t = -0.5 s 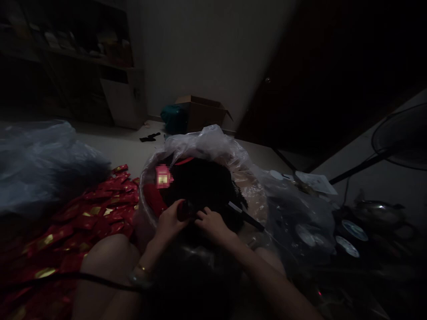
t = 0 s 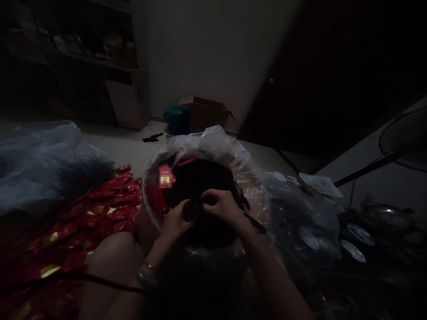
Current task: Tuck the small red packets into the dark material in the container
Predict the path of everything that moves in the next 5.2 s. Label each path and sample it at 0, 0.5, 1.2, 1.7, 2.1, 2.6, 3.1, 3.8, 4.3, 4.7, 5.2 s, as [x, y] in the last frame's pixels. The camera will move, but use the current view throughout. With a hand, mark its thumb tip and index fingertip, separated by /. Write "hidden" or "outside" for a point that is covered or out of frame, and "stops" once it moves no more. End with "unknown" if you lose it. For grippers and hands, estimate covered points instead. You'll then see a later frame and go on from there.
small red foil packet: [190, 212] [190, 210] [199, 220] [197, 221] [197, 225] [200, 224] [201, 224] [204, 218] [211, 224] stops
black handheld heat sealer: [254, 222] [254, 222] [254, 222] [254, 222] [254, 222] [254, 222] [254, 222] [249, 205] [230, 214] stops
left hand: [192, 217]/[191, 201] [194, 218]/[190, 201] [201, 224]/[200, 217] [198, 209]/[197, 209] [198, 210]/[198, 210] [198, 206]/[196, 207] [211, 217]/[208, 210] [215, 221]/[210, 215] [221, 229]/[221, 221] stops
right hand: [203, 204]/[199, 199] [193, 216]/[192, 211] [199, 206]/[206, 215] [199, 207]/[204, 212] [198, 211]/[203, 216] [202, 207]/[204, 203] [205, 207]/[206, 210] [237, 208]/[236, 198] [220, 217]/[216, 209] [220, 216]/[217, 207] [222, 219]/[217, 208]

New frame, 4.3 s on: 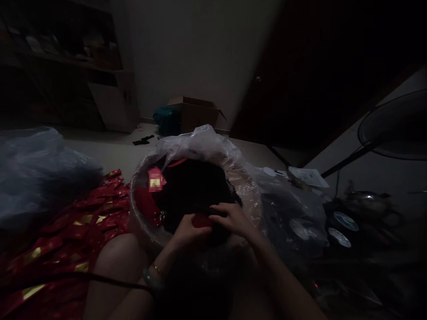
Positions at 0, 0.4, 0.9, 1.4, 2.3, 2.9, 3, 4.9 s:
black handheld heat sealer: [217, 214] [217, 214] [218, 214] [217, 215] [217, 214] [241, 212] [243, 214] [247, 218]
left hand: [211, 229]/[211, 221] [212, 230]/[209, 224] [213, 229]/[210, 223] [205, 210]/[205, 206] [206, 210]/[204, 205] [204, 209]/[204, 211] [203, 209]/[206, 211] [174, 212]/[162, 205]
right hand: [210, 217]/[207, 209] [210, 216]/[208, 207] [212, 219]/[208, 208] [212, 220]/[206, 211] [211, 219]/[207, 210] [235, 215]/[234, 206] [225, 212]/[224, 204] [145, 207]/[148, 209]

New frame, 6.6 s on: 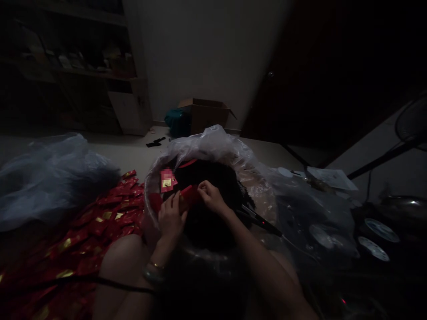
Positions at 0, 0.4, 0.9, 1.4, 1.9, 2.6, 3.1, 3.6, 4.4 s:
small red foil packet: [191, 195] [206, 203] [215, 216] [218, 218] [217, 219] [216, 218] [216, 216] [205, 209] [208, 210]
left hand: [185, 208]/[179, 190] [197, 214]/[197, 197] [205, 218]/[209, 206] [214, 221]/[213, 213] [214, 220]/[215, 212] [209, 217]/[213, 207] [208, 218]/[213, 207] [205, 214]/[204, 202] [206, 214]/[205, 208]
right hand: [197, 190]/[196, 190] [204, 207]/[206, 202] [215, 211]/[209, 212] [213, 218]/[209, 220] [212, 217]/[207, 221] [223, 203]/[209, 215] [221, 198]/[211, 216] [222, 176]/[233, 176] [175, 180]/[177, 170]

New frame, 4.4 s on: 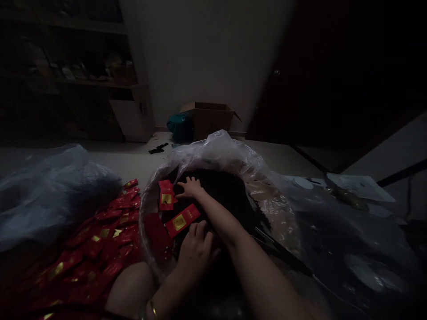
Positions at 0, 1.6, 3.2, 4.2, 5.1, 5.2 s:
small red foil packet: [215, 240] [204, 243] [210, 257] [210, 250] [206, 237] [206, 237]
left hand: [212, 245]/[211, 238] [207, 250]/[212, 250] [202, 269]/[203, 257] [204, 254]/[209, 234] [204, 240]/[205, 230] [204, 239]/[205, 228]
right hand: [176, 197]/[178, 183] [215, 237]/[206, 228] [220, 255]/[209, 216] unknown

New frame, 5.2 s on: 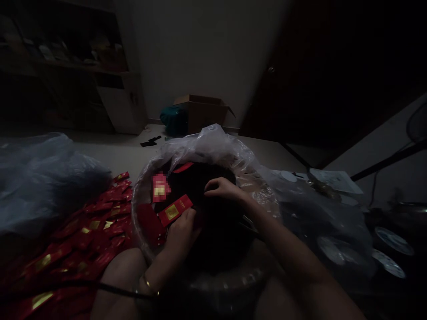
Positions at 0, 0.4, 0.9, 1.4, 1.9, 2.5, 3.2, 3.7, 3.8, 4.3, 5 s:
small red foil packet: [197, 224] [194, 225] [191, 226] [193, 228] [199, 234] [200, 226] [198, 230] [202, 237] [203, 237] [202, 235] [210, 235]
left hand: [196, 226]/[196, 216] [192, 228]/[192, 216] [192, 237]/[183, 201] [193, 242]/[195, 224] [208, 250]/[210, 227] [209, 245]/[205, 222] [209, 243]/[207, 226] [207, 229]/[207, 223] [204, 223]/[206, 222] [202, 219]/[198, 216] [214, 234]/[213, 221]
right hand: [204, 194]/[203, 191] [198, 207]/[190, 202] [196, 221]/[192, 215] [200, 223]/[186, 204] [201, 229]/[185, 213] [213, 205]/[207, 203] [208, 239]/[203, 231] [203, 228]/[206, 231] [203, 226]/[208, 225] [208, 220]/[209, 212] [210, 227]/[209, 222]

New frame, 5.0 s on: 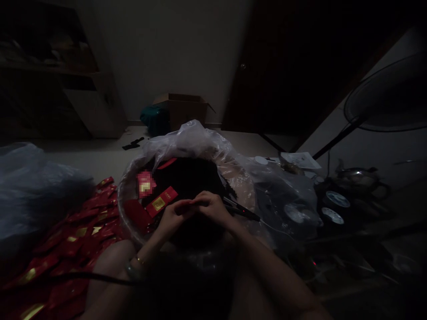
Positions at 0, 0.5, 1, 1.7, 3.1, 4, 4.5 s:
black handheld heat sealer: [242, 211] [242, 211] [242, 211] [242, 211] [209, 213] [211, 212] [213, 213]
small red foil packet: [191, 213] [193, 221] [189, 215] [192, 218] [195, 223] [196, 224] [197, 228]
left hand: [194, 212]/[193, 203] [191, 206]/[190, 204] [197, 219]/[195, 214] [198, 209]/[197, 209] [209, 226]/[205, 223] [208, 225]/[205, 221] [201, 211]/[202, 205]
right hand: [190, 207]/[190, 203] [191, 203]/[192, 203] [188, 219]/[184, 212] [195, 208]/[192, 200] [204, 219]/[200, 209] [206, 219]/[201, 209] [208, 218]/[202, 210]

